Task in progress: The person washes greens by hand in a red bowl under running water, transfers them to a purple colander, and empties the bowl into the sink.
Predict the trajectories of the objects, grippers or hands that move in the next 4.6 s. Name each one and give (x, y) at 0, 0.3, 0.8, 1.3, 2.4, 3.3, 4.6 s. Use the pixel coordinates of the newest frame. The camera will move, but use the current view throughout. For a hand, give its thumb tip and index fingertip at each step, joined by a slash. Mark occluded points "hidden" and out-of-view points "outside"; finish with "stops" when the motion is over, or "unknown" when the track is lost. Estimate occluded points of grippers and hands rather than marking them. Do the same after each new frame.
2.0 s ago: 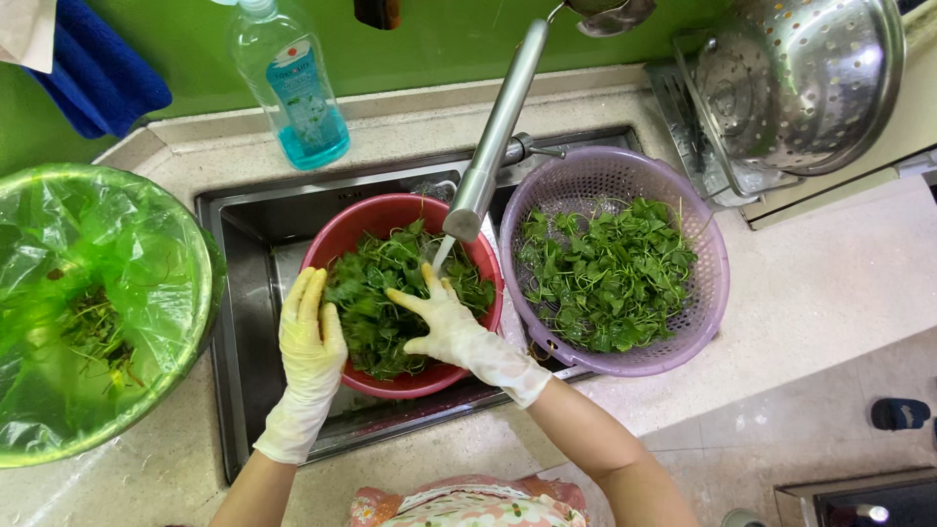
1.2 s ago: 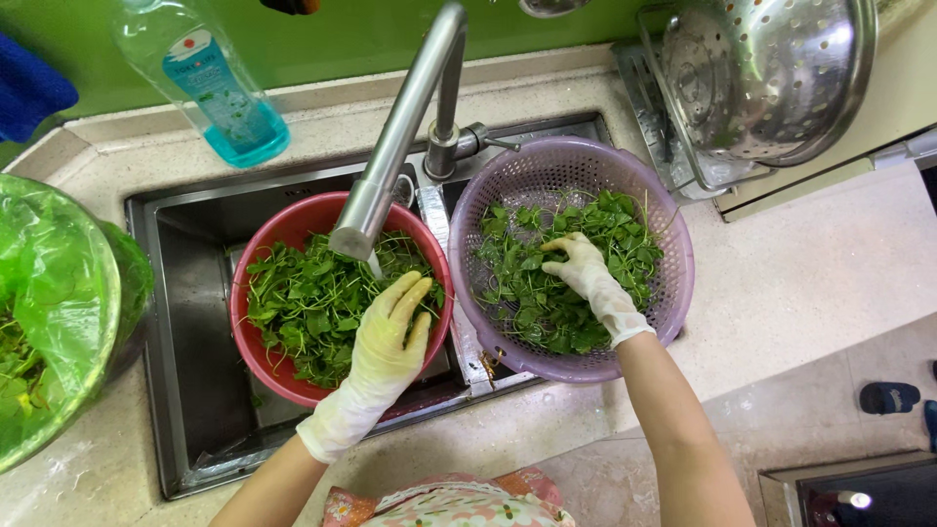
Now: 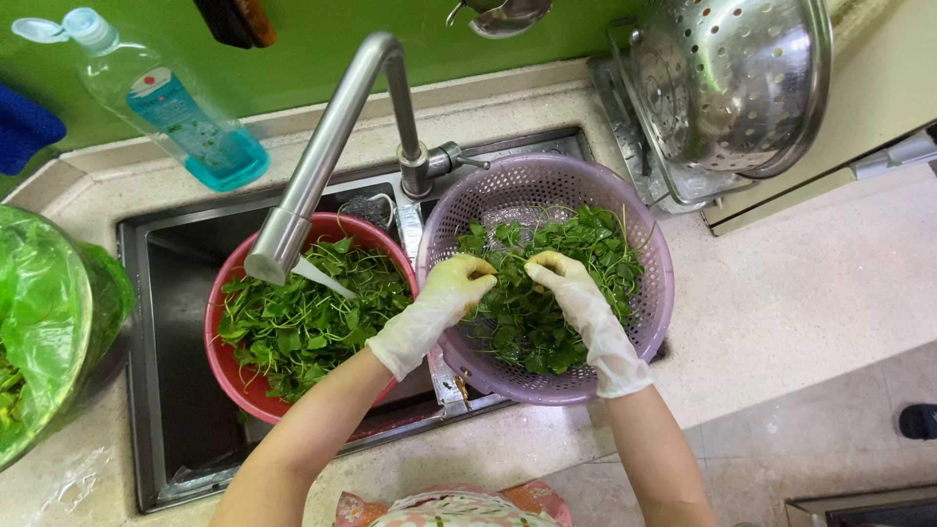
small leafy sprig: hidden hidden hidden hidden hidden (323, 356) (320, 378)
left hand: (492, 284)/(492, 279) (465, 309)/(467, 298) (438, 343)/(467, 302) (470, 306)/(473, 304) (256, 357)/(268, 351) (276, 367)/(295, 359) (286, 360)/(308, 344)
right hand: (528, 269)/(525, 268) (514, 300)/(508, 298) (510, 319)/(506, 315) (518, 314)/(514, 311) (355, 305)/(341, 291) (355, 310)/(356, 306) (318, 391)/(318, 379)

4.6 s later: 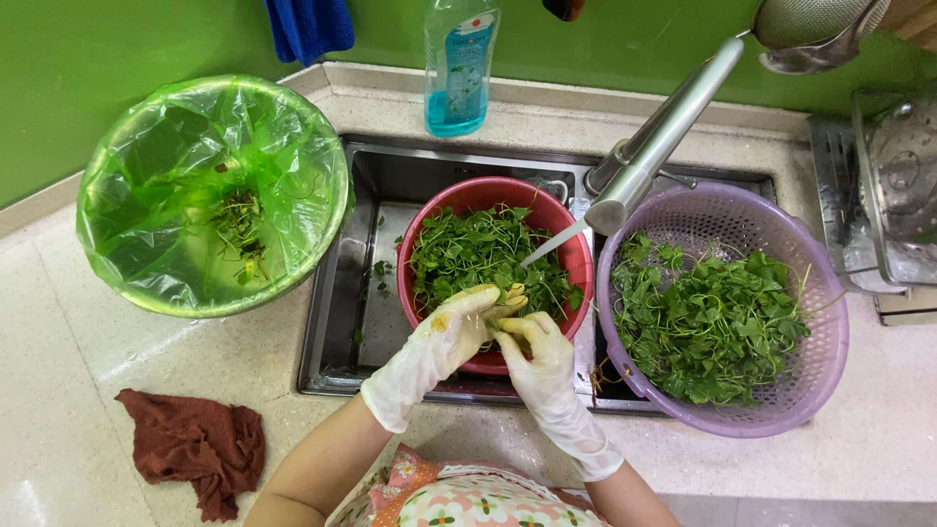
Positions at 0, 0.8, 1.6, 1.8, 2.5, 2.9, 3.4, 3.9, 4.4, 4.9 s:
pile of leafy greens: (483, 263) (483, 263) (483, 263) (483, 263) (483, 263) (491, 268) (482, 278) (471, 279) (476, 278) (486, 277)
large handful of leafy greens: (736, 329) (736, 329) (736, 329) (736, 329) (736, 329) (736, 329) (736, 329) (719, 312) (721, 317) (753, 275)
small leafy sprig: (501, 322) (511, 369) (232, 187) (239, 220) hidden hidden hidden hidden hidden hidden
left hand: (486, 295)/(505, 287) (507, 366)/(508, 367) (245, 206)/(213, 173) (199, 180)/(210, 162) (264, 197)/(243, 158) (508, 300)/(498, 229) (512, 312)/(509, 258) (492, 309)/(469, 286) (465, 262)/(477, 266) (492, 308)/(498, 248)
right hand: (498, 332)/(503, 323) (501, 307)/(496, 295) (526, 300)/(536, 277) (526, 299)/(536, 279) (522, 304)/(532, 284) (556, 325)/(566, 285) (798, 299)/(802, 282) (724, 287)/(755, 259) (732, 337)/(725, 271) (759, 274)/(777, 244)

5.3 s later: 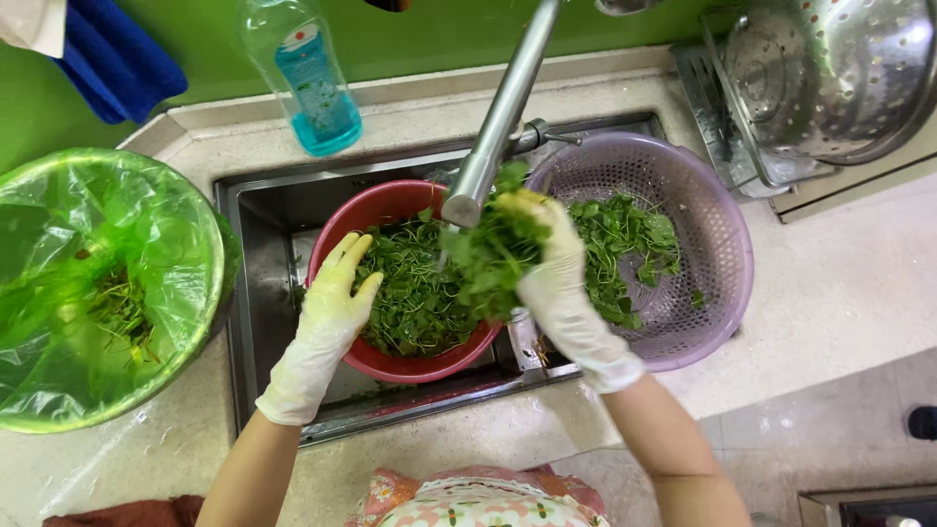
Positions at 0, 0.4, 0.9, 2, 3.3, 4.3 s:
large handful of leafy greens: (495, 252) (406, 289) stops
left hand: (378, 281)/(365, 240) (363, 314)/(354, 278) (462, 307)/(461, 274) (414, 327)/(409, 302) (490, 310)/(486, 298) (226, 306)/(172, 273)
right hand: (497, 249)/(508, 202) (453, 305)/(440, 266) (568, 276)/(572, 250) (507, 266)/(496, 246) (506, 316)/(501, 305) (557, 302)/(555, 293)

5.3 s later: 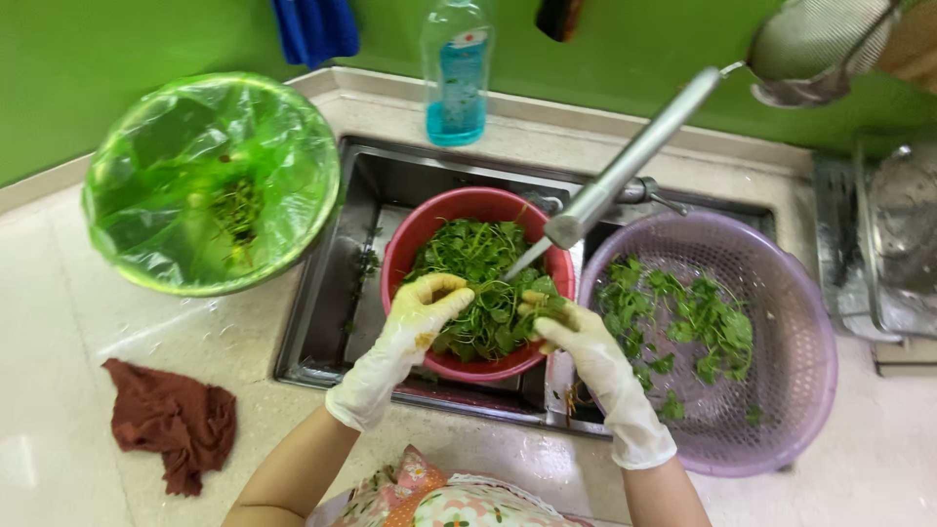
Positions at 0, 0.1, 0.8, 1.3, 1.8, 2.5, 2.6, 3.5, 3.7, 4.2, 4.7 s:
pile of leafy greens: (480, 290) (480, 290) (480, 290) (480, 290) (480, 290) (480, 290) (480, 290) (480, 290) (480, 290) (499, 295) (483, 292)
small handful of leafy greens: (681, 319) (681, 319) (681, 319) (664, 340) (623, 359) (677, 342) (643, 315) (504, 306) (504, 306) hidden hidden
left hand: (467, 295)/(465, 287) (420, 262)/(416, 249) (520, 288)/(520, 269) (586, 348)/(586, 297) (578, 350)/(584, 297) (500, 327)/(504, 287) (476, 317)/(478, 278) (521, 234)/(513, 212) (542, 230)/(521, 222) (528, 301)/(528, 290) (472, 343)/(489, 321)
right hand: (543, 321)/(526, 307) (526, 334)/(549, 284) (554, 270)/(542, 252) (715, 318)/(764, 337) (594, 380)/(596, 342) (672, 343)/(668, 318) (637, 319)/(637, 290) (663, 277)/(684, 265) (653, 273)/(675, 271) (709, 346)/(719, 343) (688, 374)/(704, 373)

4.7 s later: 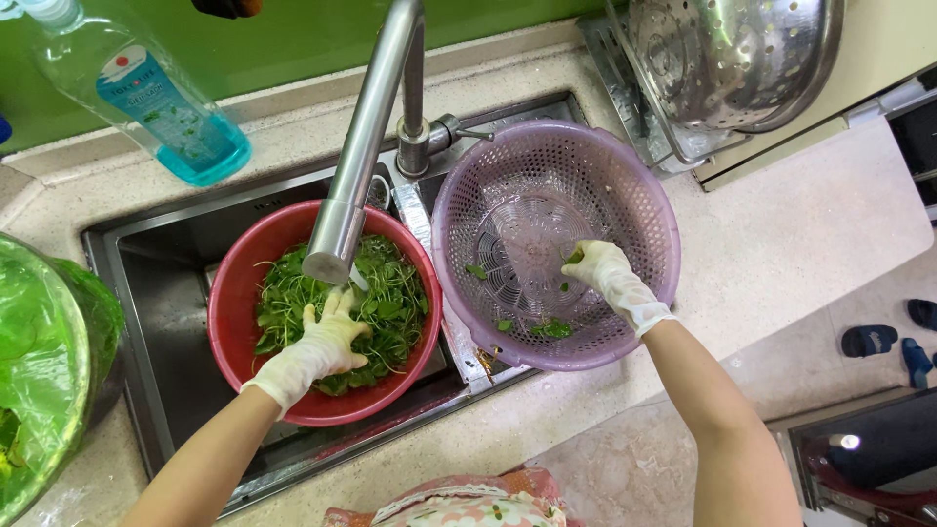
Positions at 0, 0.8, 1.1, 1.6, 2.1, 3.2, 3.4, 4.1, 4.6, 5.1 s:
bits of leaf and stem: (552, 329) (552, 329) (552, 329) (552, 329) (552, 329) (529, 329) (578, 322) (591, 282) (599, 256) (533, 270)
left hand: (362, 365)/(369, 332) (330, 354)/(325, 329) (299, 384)/(291, 370) outside (116, 385)/(103, 361) (352, 309)/(350, 289) (345, 318)/(344, 295) (306, 326)/(297, 297) (329, 329)/(324, 300) (336, 332)/(332, 305)
right hand: (565, 271)/(577, 262) (392, 338)/(394, 332) (332, 377)/(333, 366) (375, 329)/(374, 285) (372, 335)/(367, 309) (544, 350)/(522, 339) (588, 337)/(574, 335) (552, 243)/(549, 212) (609, 263)/(606, 258) (530, 289)/(528, 280)

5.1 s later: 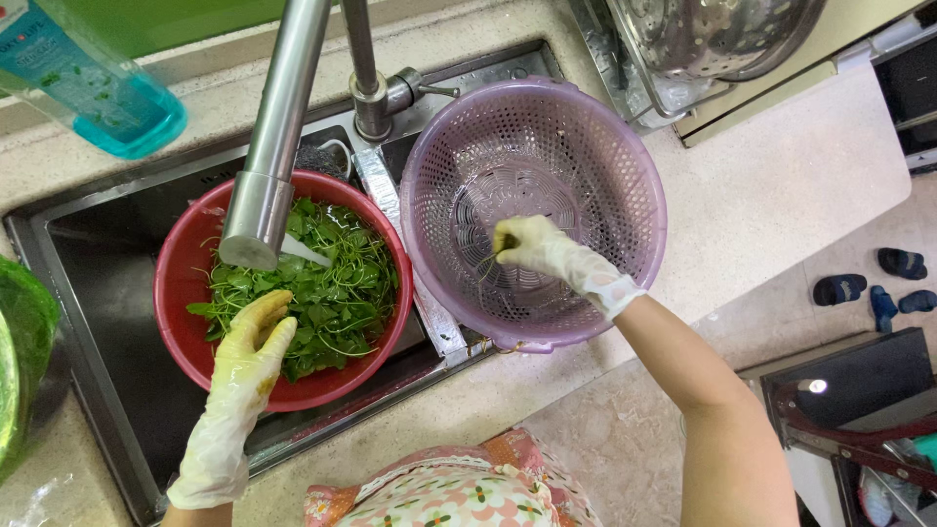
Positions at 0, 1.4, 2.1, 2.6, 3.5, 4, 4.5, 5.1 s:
pile of leafy greens: (305, 290) (309, 293) (301, 285) (361, 285) outside outside outside (418, 287)
bits of leaf and stem: (505, 243) (558, 254) (503, 235) outside hidden hidden hidden hidden
left hand: (292, 324)/(286, 294) (304, 332)/(319, 300) (327, 329)/(328, 276) (359, 342)/(363, 326) (167, 520)/(99, 513) (261, 358)/(194, 319) (422, 295)/(389, 240) (405, 376)/(393, 272)
right hand: (503, 263)/(501, 252) (552, 265)/(572, 252) (481, 245)/(486, 249) (59, 380)/(43, 365) (375, 479)/(364, 460) (501, 457)/(491, 432) (604, 421)/(601, 391) (451, 362)/(439, 264)

